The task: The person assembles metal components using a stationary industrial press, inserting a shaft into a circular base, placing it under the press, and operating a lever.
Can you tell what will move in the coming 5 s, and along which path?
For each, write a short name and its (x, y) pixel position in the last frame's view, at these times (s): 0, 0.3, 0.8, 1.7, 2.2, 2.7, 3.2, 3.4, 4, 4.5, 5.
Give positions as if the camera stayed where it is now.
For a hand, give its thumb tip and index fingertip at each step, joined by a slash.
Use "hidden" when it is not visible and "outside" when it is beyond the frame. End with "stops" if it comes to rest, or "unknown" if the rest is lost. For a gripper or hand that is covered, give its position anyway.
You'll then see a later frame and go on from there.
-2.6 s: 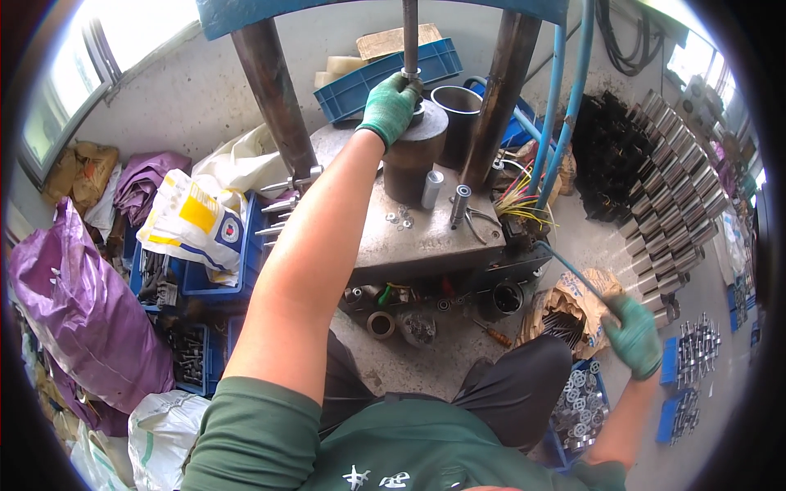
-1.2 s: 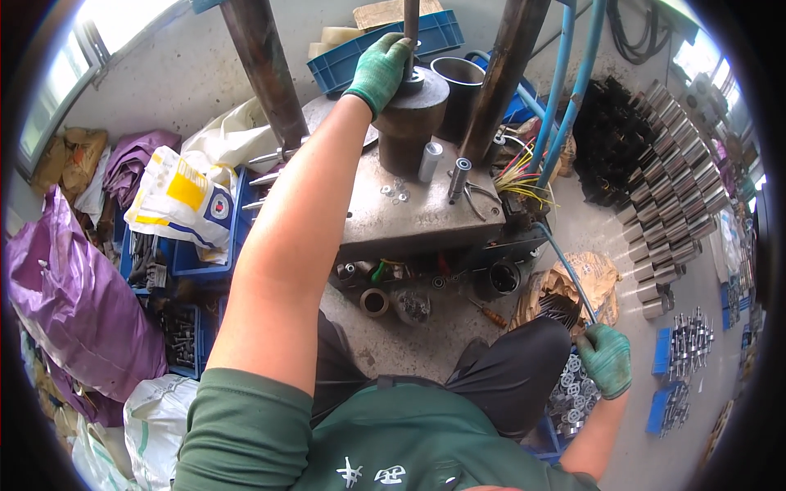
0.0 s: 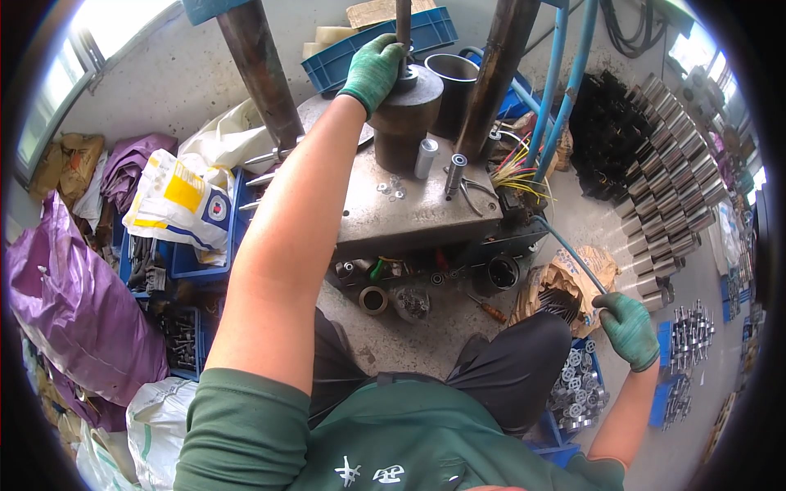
blue lever with ball knob: (580, 263) (588, 248) (600, 184) (604, 226) (594, 242) (580, 245) (594, 254) stops
long narrow steel tube: (403, 21) (402, 21) (399, 16) (423, 207) (415, 201) stops
steel shaft with fitted rotor: (404, 71) (403, 70) (404, 68) (439, 270) (430, 288) (300, 248) (296, 239) stops
left hand: (399, 47)/(408, 44) (406, 45)/(408, 43) (406, 47)/(407, 42) (428, 235)/(442, 247) (435, 270)/(441, 276) (277, 239)/(282, 241) (259, 247)/(272, 243) (207, 264)/(221, 254) (270, 359)/(262, 360) (255, 367)/(251, 365) (227, 348)/(233, 346)
right hand: (604, 315)/(598, 305) (626, 264)/(627, 250) (623, 107)/(630, 110) (637, 189)/(642, 185) (626, 232)/(631, 222) (611, 257)/(616, 244) (565, 284)/(564, 267) (529, 242)/(512, 226) (505, 237)/(492, 223) (473, 173)/(474, 152) (455, 173)/(456, 157)

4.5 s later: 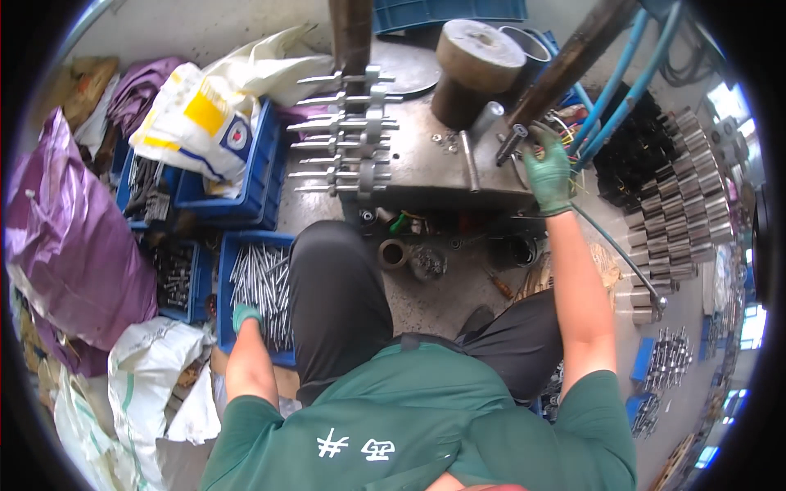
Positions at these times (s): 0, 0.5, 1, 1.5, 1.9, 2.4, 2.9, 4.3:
thin steel shaft: hidden (224, 279) (410, 168) (495, 211) (492, 200) (493, 203) (496, 195) hidden
small ring bearing: hidden hidden (543, 143) (517, 166) (507, 176) (507, 179) (512, 179) hidden
left hand: (250, 311)/(245, 308) (225, 288)/(231, 287) (403, 154)/(413, 129) (495, 237)/(495, 228) (486, 233)/(488, 222) (486, 233)/(490, 223) (474, 229)/(479, 217) (442, 286)/(452, 273)
right hand: (527, 147)/(532, 129) (508, 144)/(512, 128) (546, 150)/(541, 135) (522, 177)/(515, 155) (525, 167)/(510, 156) (520, 170)/(498, 168) (521, 186)/(506, 178) (540, 377)/(541, 379)

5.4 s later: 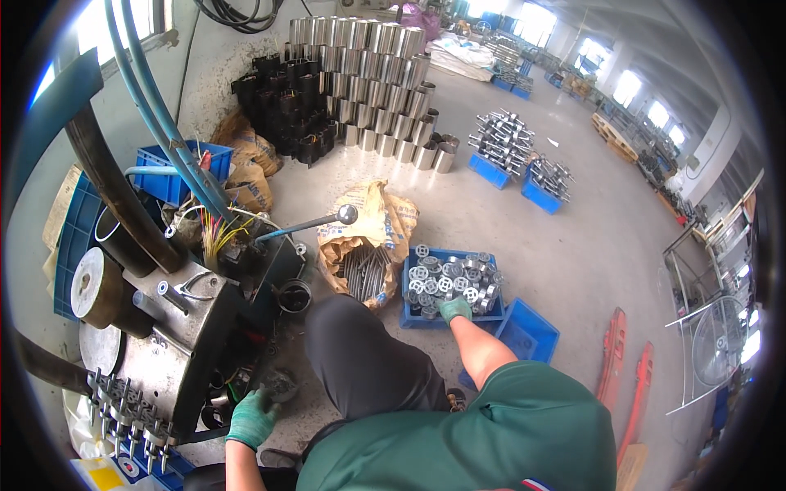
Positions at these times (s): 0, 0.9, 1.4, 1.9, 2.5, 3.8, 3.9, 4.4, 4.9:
blue lever with ball knob: (305, 225) (305, 225) (305, 225) (305, 225) (305, 225) (261, 188) (264, 191) (303, 216) (301, 235)
long narrow steel tube: (169, 340) (169, 340) (169, 340) (172, 342) (181, 335) (30, 249) (34, 235) (47, 203) (45, 209)
thin steel shaft: hidden (290, 360) (244, 356) (233, 345) (233, 342) (69, 266) (73, 263) (77, 255) (75, 253)
small ring bearing: hidden hidden (240, 354) (220, 340) (222, 337) (61, 261) (64, 254) (66, 238) (65, 242)
round slotted metal rotor: hidden (231, 331) (112, 279) (86, 271) stops
left hand: (277, 407)/(270, 393) (287, 383)/(278, 356) (259, 360)/(262, 354) (238, 347)/(239, 339) (231, 345)/(220, 336) (64, 257)/(53, 253) (67, 253)/(56, 244) (74, 240)/(65, 232) (75, 248)/(77, 247)
right hand: (438, 300)/(457, 300) (244, 343)/(226, 304) (120, 301)/(117, 257) (93, 278)/(87, 249) (121, 268)/(110, 244) (208, 139)/(231, 122) (219, 140)/(236, 124) (315, 199)/(306, 179) (342, 256)/(326, 250)

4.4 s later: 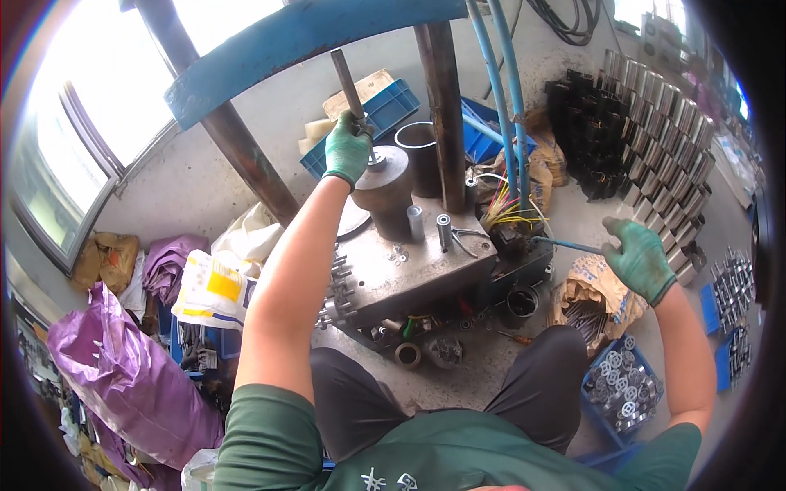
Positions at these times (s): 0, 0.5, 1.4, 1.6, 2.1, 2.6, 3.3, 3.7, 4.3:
blue lever with ball knob: (583, 248) (569, 262) (559, 276) (558, 276) (569, 236) (566, 254) (561, 276) (565, 269) (566, 269)
long narrow steel tube: (348, 83) (343, 87) (354, 87) (354, 90) (356, 97) (354, 99) (359, 105) stops
left hand: (371, 129)/(364, 117) (368, 135)/(369, 136) (375, 133)/(375, 133) (375, 133)/(375, 131) (378, 130)/(377, 131) (354, 128)/(359, 126) (362, 130)/(370, 128) (363, 134)/(371, 130) (364, 136)/(372, 131)
right hand: (611, 246)/(610, 223) (598, 303)/(589, 289) (595, 330)/(597, 330) (594, 330)/(597, 329) (609, 201)/(611, 182) (608, 268)/(601, 249) (592, 333)/(597, 330) (603, 313)/(600, 306) (605, 314)/(598, 307)

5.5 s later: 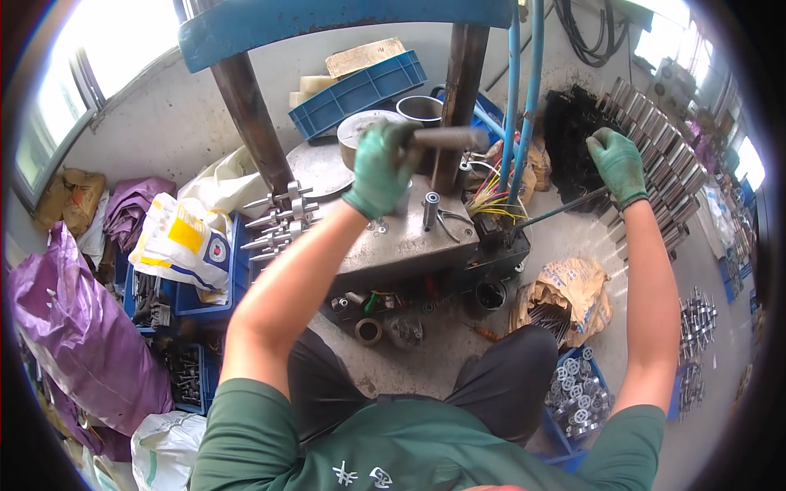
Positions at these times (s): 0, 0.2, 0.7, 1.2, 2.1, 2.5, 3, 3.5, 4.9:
blue lever with ball knob: (570, 205) (569, 210) (576, 247) (563, 252) (569, 261) stops
long narrow steel tube: (448, 139) (425, 187) (401, 237) (394, 233) stops
thin steel shaft: hidden hidden (424, 289) (380, 311) (287, 272) stops
round slotted metal rotor: hidden hidden (427, 293) (403, 317) (301, 268) stops
thin steel shaft: hidden hidden hidden hidden hidden hidden hidden (227, 389) (420, 261)
small ring bearing: hidden hidden hidden hidden hidden hidden hidden (428, 195) (426, 247)
left hand: (414, 146)/(415, 125) (430, 232)/(437, 230) (414, 260)/(425, 269) (410, 326)/(413, 313) (213, 296)/(220, 289) (258, 383)/(253, 386) (264, 399)/(258, 398) (227, 385)/(224, 389) (408, 277)/(415, 274)
right hand: (592, 139)/(596, 139) (592, 150)/(596, 152) (609, 222)/(610, 217) (591, 248)/(591, 237) (521, 281)/(514, 264) (475, 270)/(469, 263) (470, 235)/(467, 227) (431, 210)/(433, 190) (438, 235)/(427, 229)

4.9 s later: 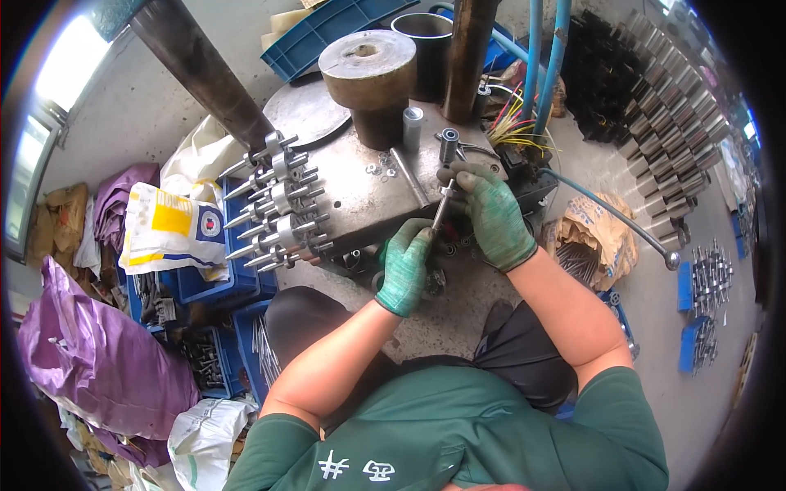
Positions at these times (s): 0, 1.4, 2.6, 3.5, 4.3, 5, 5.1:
thin steel shaft: (442, 209) (409, 225) hidden hidden hidden hidden hidden
bunch of slotted metal rotors: hidden hidden hidden hidden (598, 342) (634, 343) (633, 340)
left hand: (430, 229)/(438, 223) (408, 227)/(408, 215) (424, 301)/(432, 287) (428, 306)/(434, 294) (434, 317)/(436, 301) (452, 318)/(459, 302) (462, 319)/(470, 301)
right hand: (465, 178)/(449, 170) (419, 211)/(406, 204) (614, 371)/(615, 367) (597, 354)/(596, 350) (592, 342)/(598, 347) (643, 355)/(647, 332) (639, 359)/(650, 316)

